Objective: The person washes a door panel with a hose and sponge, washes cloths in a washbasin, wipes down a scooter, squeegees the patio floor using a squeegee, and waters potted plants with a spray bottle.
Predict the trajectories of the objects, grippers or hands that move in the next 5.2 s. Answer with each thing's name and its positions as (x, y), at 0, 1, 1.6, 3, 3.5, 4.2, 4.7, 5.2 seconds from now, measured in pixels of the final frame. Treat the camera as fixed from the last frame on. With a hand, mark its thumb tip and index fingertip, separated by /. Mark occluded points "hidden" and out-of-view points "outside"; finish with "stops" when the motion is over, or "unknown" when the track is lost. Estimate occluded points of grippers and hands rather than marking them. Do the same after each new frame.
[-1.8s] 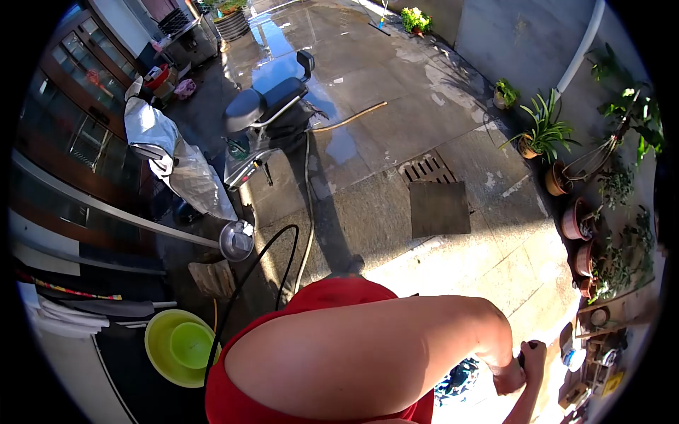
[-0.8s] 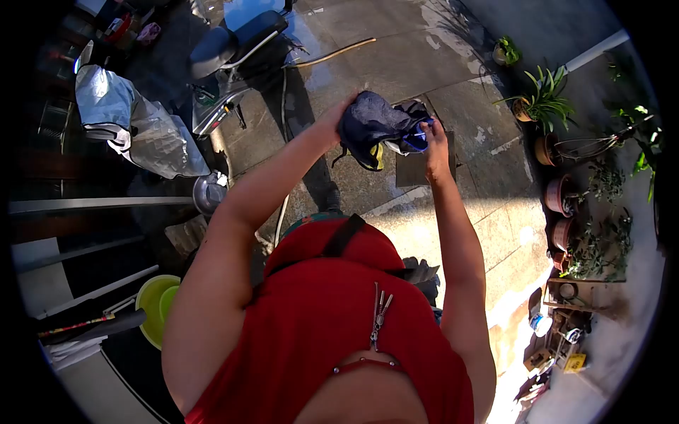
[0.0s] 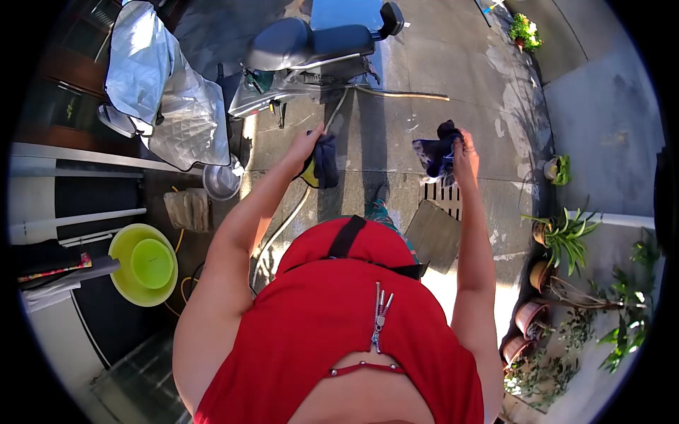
gray cloth with blue trim: (437, 154) (339, 71) outside (296, 33) (287, 13) (285, 28) stops
dark gray and yellow cloth: (320, 161) (319, 74) (269, 87) (286, 85) (296, 49) (339, 27) (359, 28) (377, 30)
left hand: (323, 126)/(328, 137) (329, 64)/(329, 65) (264, 79)/(266, 85) (278, 82)/(281, 90) (290, 48)/(289, 58) (293, 29)/(284, 20) stops
right hand: (459, 138)/(458, 130) (327, 54)/(324, 65) outside (302, 46)/(298, 41) (307, 26)/(306, 21) (319, 38)/(318, 32) (360, 35)/(361, 31) (382, 38)/(384, 37)

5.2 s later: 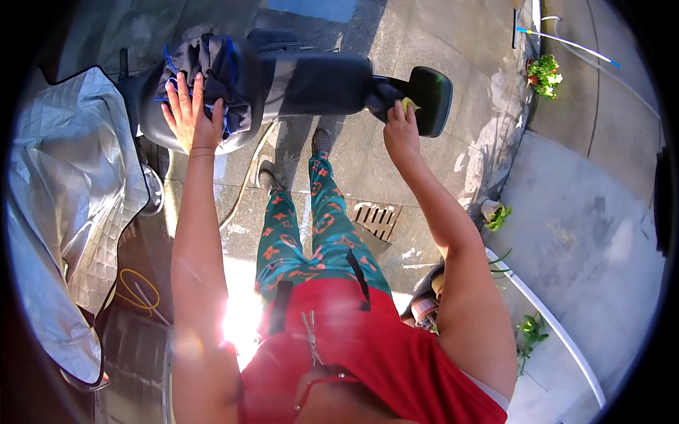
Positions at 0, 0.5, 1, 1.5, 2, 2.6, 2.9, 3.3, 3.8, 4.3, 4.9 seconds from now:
gray cloth with blue trim: (206, 83) (207, 79) (206, 79) (205, 79) (207, 87) (197, 95) stops
dark gray and yellow cloth: (388, 102) (425, 85) (434, 90) (434, 130) (330, 68) (305, 170) (283, 110) (301, 213) (272, 211) (214, 295) (320, 199)
left hand: (221, 98)/(202, 71) (221, 98)/(202, 71) (219, 101)/(198, 71) (218, 102)/(197, 71) (220, 99)/(201, 74) (207, 146)/(171, 128) (225, 212)/(203, 196) (209, 234)/(197, 220) (208, 237)/(198, 218) (194, 263)/(184, 242) (216, 133)/(188, 103)
right hand: (388, 131)/(392, 123) (420, 89)/(425, 70) (446, 100)/(457, 87) (437, 131)/(427, 128) (330, 86)/(334, 67) (320, 136)/(314, 124) (280, 127)/(276, 110) (298, 185)/(297, 176) (285, 229)/(271, 189) (230, 337)/(219, 298) (316, 216)/(319, 183)

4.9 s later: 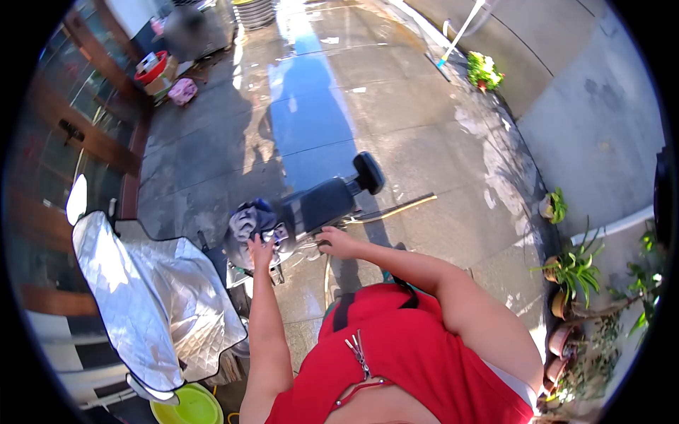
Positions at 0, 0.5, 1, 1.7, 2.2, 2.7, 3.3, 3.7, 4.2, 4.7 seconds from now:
long floor squeegee with blue grip: (463, 30) (463, 30) (463, 30) (463, 30) (463, 30) (463, 30) (469, 28) (465, 24) (440, 39) (430, 65)
left hand: (270, 242)/(252, 232) (285, 208)/(267, 209) (356, 124)/(343, 122) (432, 55)/(426, 56) (429, 46)/(423, 47) (427, 34)/(422, 36) (447, 27)/(444, 29) (461, 18)/(457, 18) (447, 15)/(445, 14) (433, 39)/(431, 40)
right hand: (322, 249)/(320, 236) (478, 229)/(478, 222) (474, 145)/(469, 138) (500, 143)/(499, 147) (498, 45)/(499, 46) (477, 9)/(476, 5) (481, 6)/(474, 1) outside outside (444, 11)/(441, 12)

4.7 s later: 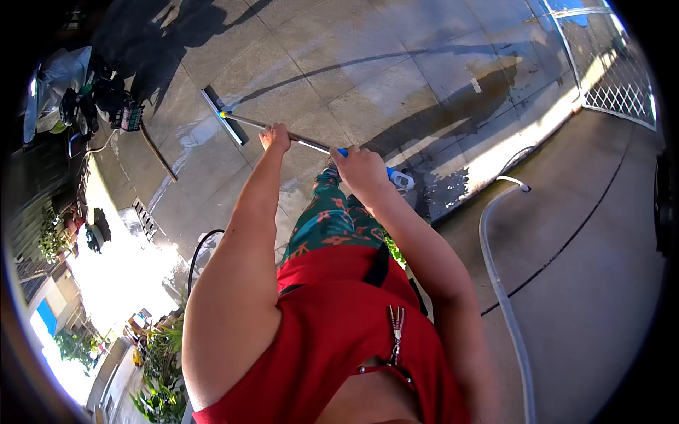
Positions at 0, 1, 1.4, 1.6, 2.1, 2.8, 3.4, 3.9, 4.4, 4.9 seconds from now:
long floor squeegee with blue grip: (302, 140) (418, 174) (324, 90) (392, 93) (535, 181) (396, 41) (542, 91) (445, 11) (522, 56) (574, 78)
left hand: (293, 137)/(288, 131) (432, 181)/(433, 177) (358, 93)/(359, 78) (437, 105)/(438, 101) (559, 194)/(561, 191) (450, 31)/(449, 30) (569, 75)/(569, 73) outside (560, 44)/(560, 43) (598, 61)/(597, 59)
right hand: (352, 165)/(343, 151) (499, 306)/(510, 277) (433, 145)/(432, 127) (514, 165)/(514, 149) (588, 254)/(594, 240) (538, 61)/(534, 54) (619, 81)/(616, 68) (566, 18)/(563, 11) (613, 70)/(611, 65) unknown

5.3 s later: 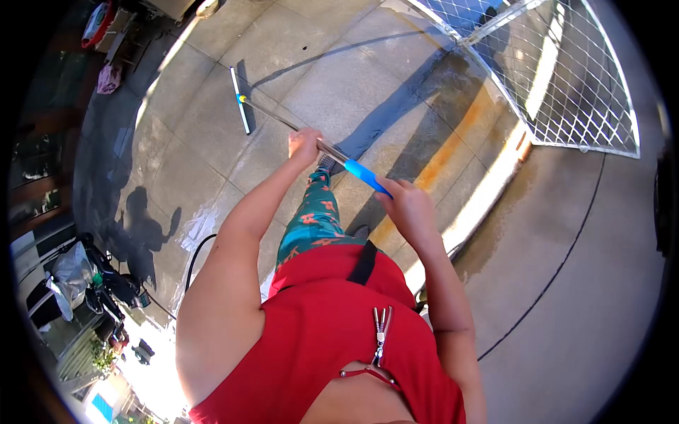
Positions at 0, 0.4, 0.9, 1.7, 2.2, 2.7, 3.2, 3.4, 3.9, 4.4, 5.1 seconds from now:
long floor squeegee with blue grip: (313, 141) (340, 70) (485, 76) (469, 136) (387, 70) outside (287, 75) (242, 110) (390, 200) (481, 309) (262, 294)
left hand: (320, 144)/(319, 140) (354, 88)/(356, 86) (496, 116)/(496, 110) (474, 185)/(478, 181) (395, 91)/(400, 80) (320, 73)/(313, 54) (306, 95)/(300, 71) (262, 119)/(257, 112) (393, 200)/(392, 197) (477, 303)/(479, 298) (263, 273)/(265, 271)
right hand: (380, 197)/(381, 182) (424, 94)/(424, 83) (556, 129)/(553, 93) (529, 233)/(535, 217) (445, 131)/(446, 133) (363, 29)/(370, 30) (370, 111)/(369, 100) (303, 118)/(302, 105) (457, 271)/(461, 259) (478, 385)/(489, 378) (297, 347)/(303, 344)

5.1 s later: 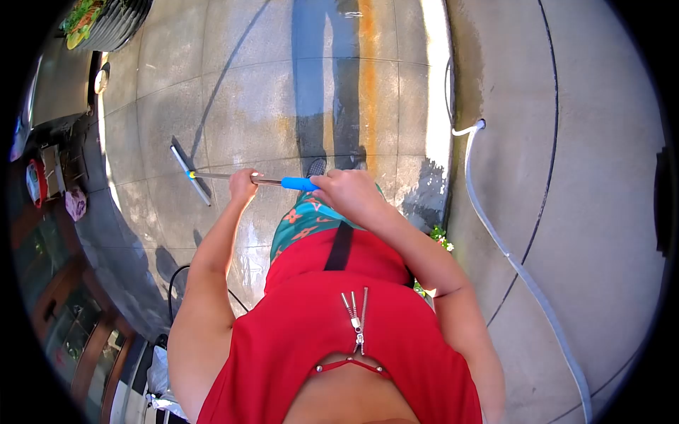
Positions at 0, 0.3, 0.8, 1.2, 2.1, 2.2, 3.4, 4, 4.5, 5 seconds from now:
long floor squeegee with blue grip: (255, 180) (316, 192) (475, 276) (430, 312) (406, 352) (412, 357) (391, 377) (322, 383) (326, 381) (363, 405)
left hand: (260, 177)/(260, 175) (320, 179)/(317, 179) (474, 258)/(476, 256) (427, 292)/(425, 290) (416, 337)/(416, 337) (422, 342)/(424, 341) (399, 365)/(399, 364) (323, 367)/(321, 367) (332, 370)/(332, 370) (373, 397)/(373, 396)
right hand: (320, 194)/(327, 187) (405, 228)/(408, 220) (502, 342)/(505, 340) (469, 357)/(472, 354) (430, 402)/(432, 400) (422, 409)/(424, 408) (412, 412)/(414, 410) (355, 405)/(356, 402) (361, 409)/(362, 407) outside

